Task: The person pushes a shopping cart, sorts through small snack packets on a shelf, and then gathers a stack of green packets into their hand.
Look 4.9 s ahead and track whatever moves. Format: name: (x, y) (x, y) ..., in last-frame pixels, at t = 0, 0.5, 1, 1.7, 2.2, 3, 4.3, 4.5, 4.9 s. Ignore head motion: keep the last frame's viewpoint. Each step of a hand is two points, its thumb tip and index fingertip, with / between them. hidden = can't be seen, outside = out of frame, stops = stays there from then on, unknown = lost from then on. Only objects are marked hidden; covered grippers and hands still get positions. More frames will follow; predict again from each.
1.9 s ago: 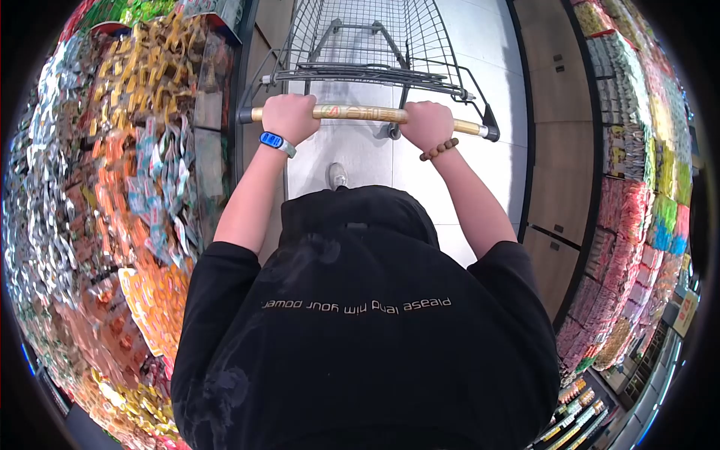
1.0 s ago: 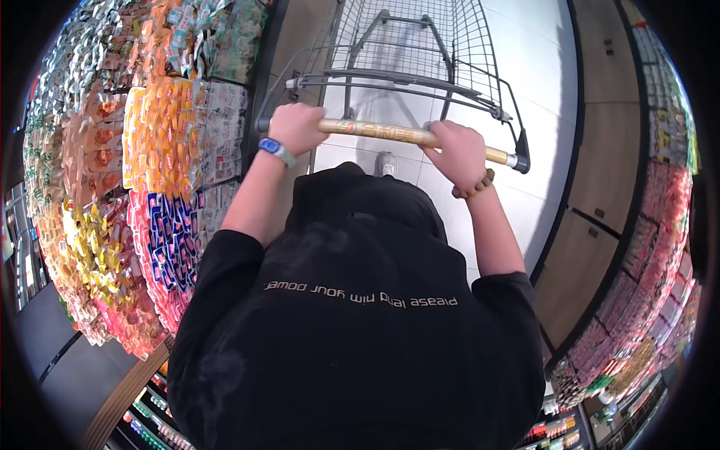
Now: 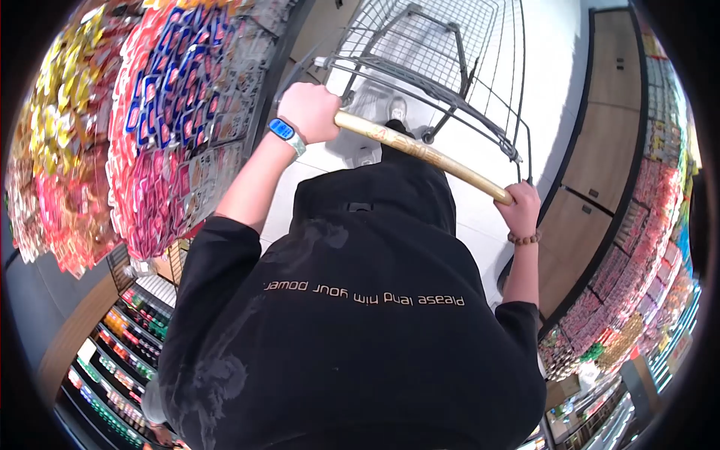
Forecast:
wire shopping cart: (425, 70) (424, 47) (414, 17) outside outside outside outside stops
left hand: (326, 118)/(323, 117) (318, 99)/(318, 90) (315, 65)/(312, 59) (232, 14)/outside outside outside outside outside outside
right hand: (499, 197)/(505, 198) (479, 173)/(490, 162) (396, 98)/(396, 89) (404, 16)/(427, 10) outside outside outside outside outside

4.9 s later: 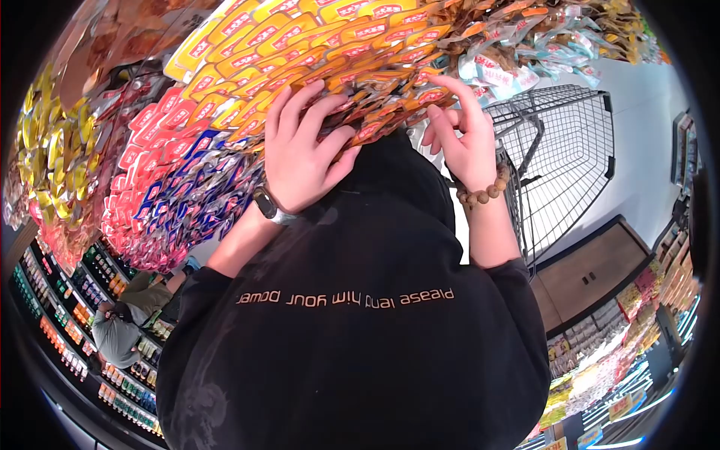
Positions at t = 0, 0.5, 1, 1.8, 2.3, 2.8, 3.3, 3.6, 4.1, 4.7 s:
left hand: (347, 148)/(347, 136) (349, 148)/(347, 132) (354, 148)/(351, 133) (348, 151)/(345, 149) (348, 155)/(339, 159) (373, 140)/(370, 130) (386, 137)/(378, 127) (422, 103)/(413, 94) (332, 135)/(339, 145) (254, 127)/(270, 135)
right hand: (427, 111)/(428, 79) (431, 118)/(433, 76) (429, 110)/(438, 78) (424, 112)/(422, 85) (428, 109)/(428, 88) (423, 106)/(424, 95) (427, 107)/(424, 86) (440, 101)/(439, 76) (450, 104)/(446, 85) (433, 112)/(428, 88)

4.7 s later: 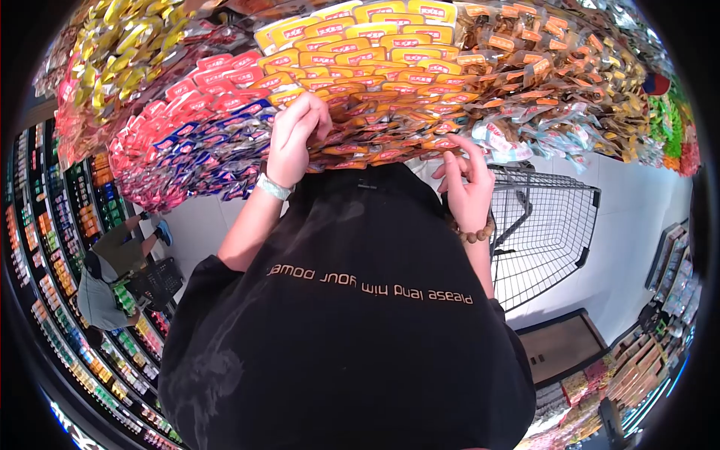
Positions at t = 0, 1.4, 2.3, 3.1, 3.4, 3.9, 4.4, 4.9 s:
left hand: (313, 112)/(321, 124) (285, 91)/(284, 65) (262, 97)/(265, 98) (265, 98)/(267, 102) (274, 80)/(273, 66) (305, 81)/(297, 42) (306, 87)/(297, 58) (315, 88)/(299, 52)
right hand: (443, 155)/(446, 136) (425, 112)/(423, 105) (409, 102)/(407, 97) (410, 101)/(409, 97) (410, 101)/(407, 96) (405, 53)/(399, 31) (403, 39)/(402, 36) (411, 46)/(400, 40)

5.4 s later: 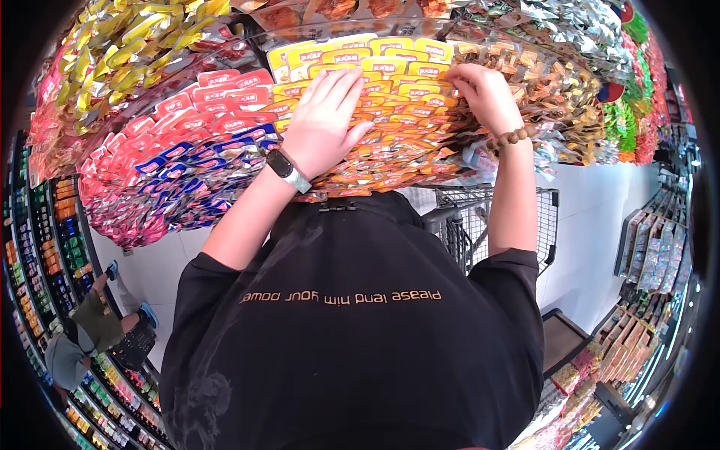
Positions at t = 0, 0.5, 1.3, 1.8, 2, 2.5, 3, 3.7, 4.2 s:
left hand: (365, 122)/(363, 79) (355, 118)/(354, 72) (350, 115)/(343, 72) (386, 114)/(386, 66) (384, 119)/(385, 71) (372, 107)/(362, 61) (367, 109)/(359, 63) (302, 151)/(301, 125) (324, 186)/(327, 161)
right hand: (456, 79)/(450, 74) (450, 83)/(446, 81) (448, 83)/(441, 81) (450, 65)/(446, 58) (440, 69)/(434, 61) (431, 57)/(431, 49) (411, 58)/(407, 52) (456, 128)/(455, 116) (439, 177)/(439, 166)

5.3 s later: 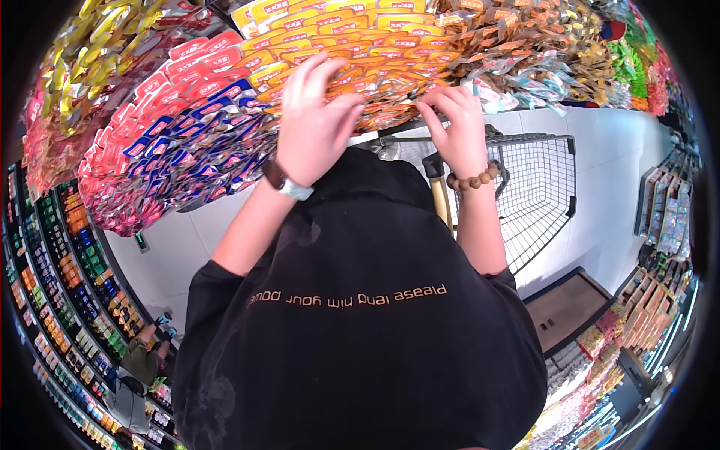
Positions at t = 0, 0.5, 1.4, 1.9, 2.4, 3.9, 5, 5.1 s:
yellow-orange snack packet: hidden hidden (218, 9) (249, 16) (265, 21) (258, 30) stops
left hand: (357, 107)/(357, 100) (397, 93)/(395, 88) (176, 10)/(177, 6) (238, 16)/(237, 10) (253, 19)/(253, 15) (371, 127)/(376, 89) (373, 125)/(374, 116) (373, 127)/(374, 116)
right hand: (419, 106)/(423, 103) (420, 121)/(425, 102) (417, 110)/(420, 96) (416, 109)/(419, 97) (416, 109)/(418, 97) (419, 89)/(410, 81) (433, 78)/(422, 72) (434, 77)/(423, 71)

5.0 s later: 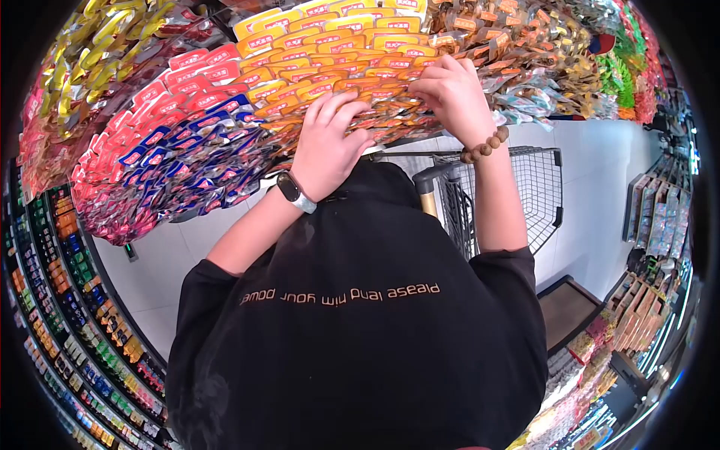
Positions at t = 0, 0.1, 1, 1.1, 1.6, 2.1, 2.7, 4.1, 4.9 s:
left hand: (367, 143)/(368, 134) (367, 144)/(368, 135) (339, 147)/(336, 136) (338, 145)/(335, 137) (348, 153)/(337, 129) (346, 152)/(337, 131) (351, 112)/(349, 82) (315, 113)/(297, 74) (274, 96)/(260, 67)
right hand: (425, 97)/(415, 91) (426, 97)/(416, 91) (382, 134)/(372, 156) (381, 131)/(366, 152) (386, 136)/(372, 151) (384, 135)/(368, 147) (378, 137)/(364, 145) (398, 64)/(388, 59) (355, 67)/(347, 60)

